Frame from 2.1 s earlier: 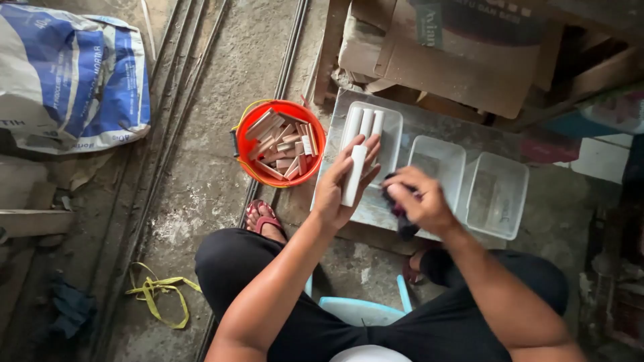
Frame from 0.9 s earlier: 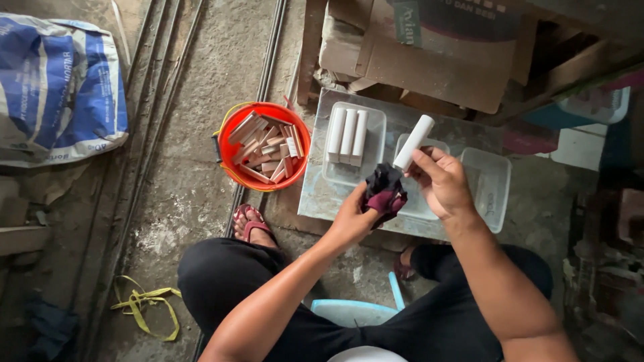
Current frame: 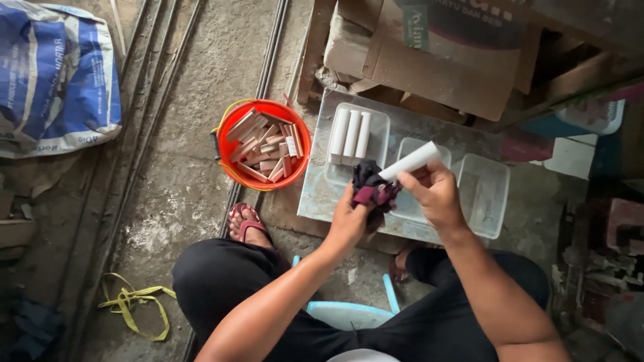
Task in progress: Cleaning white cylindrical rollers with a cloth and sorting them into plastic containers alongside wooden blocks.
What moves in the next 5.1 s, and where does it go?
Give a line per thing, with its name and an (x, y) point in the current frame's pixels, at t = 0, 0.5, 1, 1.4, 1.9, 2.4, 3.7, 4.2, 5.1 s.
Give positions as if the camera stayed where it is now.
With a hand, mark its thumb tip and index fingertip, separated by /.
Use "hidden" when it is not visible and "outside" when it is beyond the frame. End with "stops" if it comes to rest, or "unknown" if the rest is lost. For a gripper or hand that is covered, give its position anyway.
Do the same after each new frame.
dark maroon cloth: (373, 189) (333, 173) (261, 143) (254, 144) (265, 143) (375, 208) (354, 252) (357, 244) (427, 188)
white roller: (410, 162) (406, 162) (367, 139) (365, 134) stops
left hand: (376, 195)/(374, 187) (339, 171)/(336, 171) (269, 147)/(271, 150) (261, 142)/(266, 150) (268, 150)/(269, 159) (374, 216)/(367, 212) (262, 149)/(264, 142) (256, 147)/(251, 147) (262, 152)/(259, 152)
right hand: (401, 174)/(410, 172) (408, 173)/(408, 168) (372, 148)/(379, 127) (368, 142)/(374, 123) (383, 142)/(387, 123) (369, 224)/(358, 199) (357, 269)/(347, 251) (364, 261)/(346, 235) (435, 188)/(430, 154)

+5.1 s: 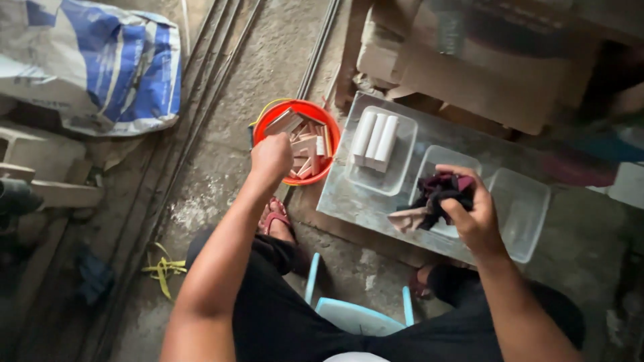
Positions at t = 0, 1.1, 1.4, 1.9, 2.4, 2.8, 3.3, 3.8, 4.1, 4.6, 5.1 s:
dark maroon cloth: (435, 199) (420, 210) (420, 212) (414, 212) (412, 214) (411, 215) (408, 211) (413, 194) (427, 186) (427, 191) (418, 193)
white roller: hidden hidden hidden (287, 123) (289, 123) (283, 119) (286, 85) (352, 144) (384, 181) (386, 203) (375, 197)
white roller: hidden hidden hidden hidden (294, 125) hidden hidden hidden (394, 184) (394, 182) (379, 180)
left hand: (286, 150)/(284, 150) (297, 142)/(274, 121) (287, 143)/(276, 126) (289, 137)/(280, 129) (285, 135)/(281, 127) (284, 132)/(279, 130) (289, 96)/(296, 100) (353, 165)/(355, 147) (384, 187)/(395, 171) (369, 178)/(407, 187) (336, 172)/(395, 167)
right hand: (442, 199)/(441, 165) (427, 210)/(421, 186) (427, 214)/(417, 189) (422, 214)/(411, 189) (418, 216)/(406, 192) (418, 218)/(405, 191) (415, 206)/(406, 186) (424, 205)/(432, 162) (421, 191)/(438, 163) (408, 194)/(427, 172) (402, 189)/(422, 172)

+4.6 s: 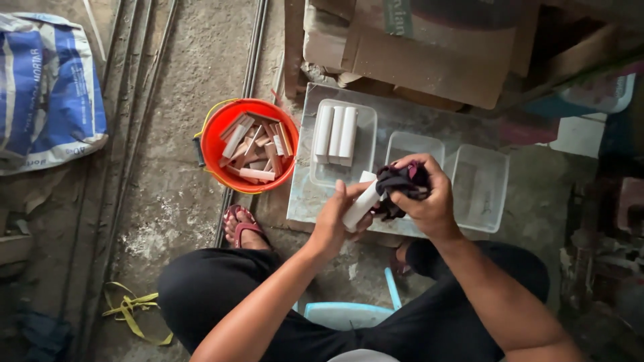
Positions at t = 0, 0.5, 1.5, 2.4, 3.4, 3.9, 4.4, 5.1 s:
dark maroon cloth: (402, 187) (393, 189) (358, 222) (373, 198) (363, 212) (356, 225) (418, 187) (368, 216)
white roller: (362, 204) (350, 201) (346, 191) (350, 211) (346, 200) (355, 193) (344, 199) (348, 202)
white roller: (366, 181) (351, 182) (344, 175) (352, 185) (352, 189) (352, 184) (347, 192) (350, 190)
left hand: (340, 182)/(380, 183) (304, 182)/(365, 165) (309, 180)/(338, 150) (323, 197)/(348, 159) (305, 178)/(360, 163) (317, 182)/(359, 164) (300, 176)/(360, 161) (309, 179)/(353, 166)
right hand: (384, 193)/(399, 166) (376, 188)/(394, 166) (339, 224)/(341, 209) (364, 193)/(367, 187) (354, 207)/(356, 199) (344, 221)/(345, 214) (412, 177)/(422, 149) (353, 207)/(354, 203)

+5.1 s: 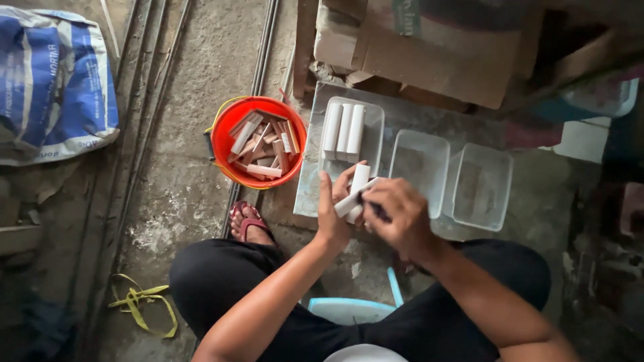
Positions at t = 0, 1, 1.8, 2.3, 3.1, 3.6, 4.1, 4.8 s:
dark maroon cloth: (377, 210) (446, 204) (408, 239) (408, 275) (407, 278) (397, 283) stops
white roller: (356, 198) (362, 214) (420, 153) (389, 154) (363, 174) (342, 173) (331, 169) (335, 170)
white roller: (358, 186) (371, 195) (388, 235) (394, 245) (405, 259) (398, 265) stops
left hand: (319, 174)/(362, 163) (348, 181)/(373, 172) (403, 252)/(402, 234) (405, 279)/(406, 258) (398, 280)/(401, 256) (392, 289)/(394, 262) stops
right hand: (362, 201)/(364, 197) (377, 205)/(377, 201) (430, 157)/(428, 153) (416, 168)/(413, 152) (393, 194)/(385, 170) (373, 182)/(368, 167) (359, 176)/(362, 165) (364, 181)/(365, 172)

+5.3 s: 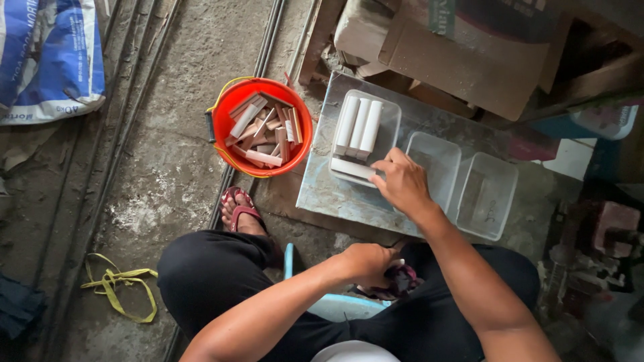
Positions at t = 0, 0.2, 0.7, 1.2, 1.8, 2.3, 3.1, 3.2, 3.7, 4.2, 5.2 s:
dark maroon cloth: (399, 280) (394, 278) (392, 201) (439, 177) (357, 205) (359, 228) (412, 218) (419, 211) (402, 229) (393, 260) (367, 215)
white roller: (399, 262) (395, 252) (383, 225) (371, 196) (358, 177) (349, 180) (385, 213) (397, 202) (398, 189) (369, 172) (352, 168)
left hand: (392, 290)/(395, 261) (385, 290)/(394, 264) (386, 212)/(383, 182) (372, 186)/(387, 163) (318, 168)/(367, 159) (316, 155)/(357, 148) (362, 179)/(393, 181) (367, 191)/(390, 174) (404, 241)/(392, 227) (392, 264)/(373, 252) (366, 229)/(346, 214)
right hand: (372, 180)/(375, 170) (383, 164)/(383, 160) (390, 243)/(396, 167) (431, 176)/(442, 166) (352, 227)/(351, 205) (353, 235)/(357, 225) (398, 205)/(389, 187) (402, 201)/(399, 179) (384, 203)/(387, 188) (378, 180)/(384, 170) (368, 178)/(371, 169)

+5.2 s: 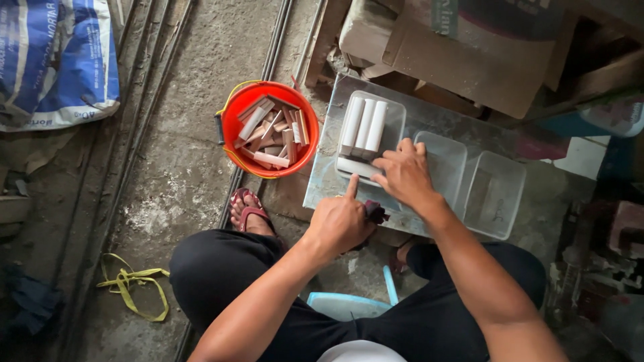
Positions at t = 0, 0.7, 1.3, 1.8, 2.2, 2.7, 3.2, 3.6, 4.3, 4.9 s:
white roller: (359, 168) (359, 164) (360, 161) (359, 162) (358, 164) (359, 165) (343, 163) (345, 164) (349, 165) (359, 168)
right hand: (375, 177)/(378, 169) (378, 175)/(384, 162) (377, 173)/(384, 161) (375, 173)/(383, 162) (378, 176)/(385, 162) (382, 164)/(392, 158) (340, 168)/(351, 169) (331, 159)/(341, 166) (356, 178)/(362, 173) (401, 187)/(383, 168)

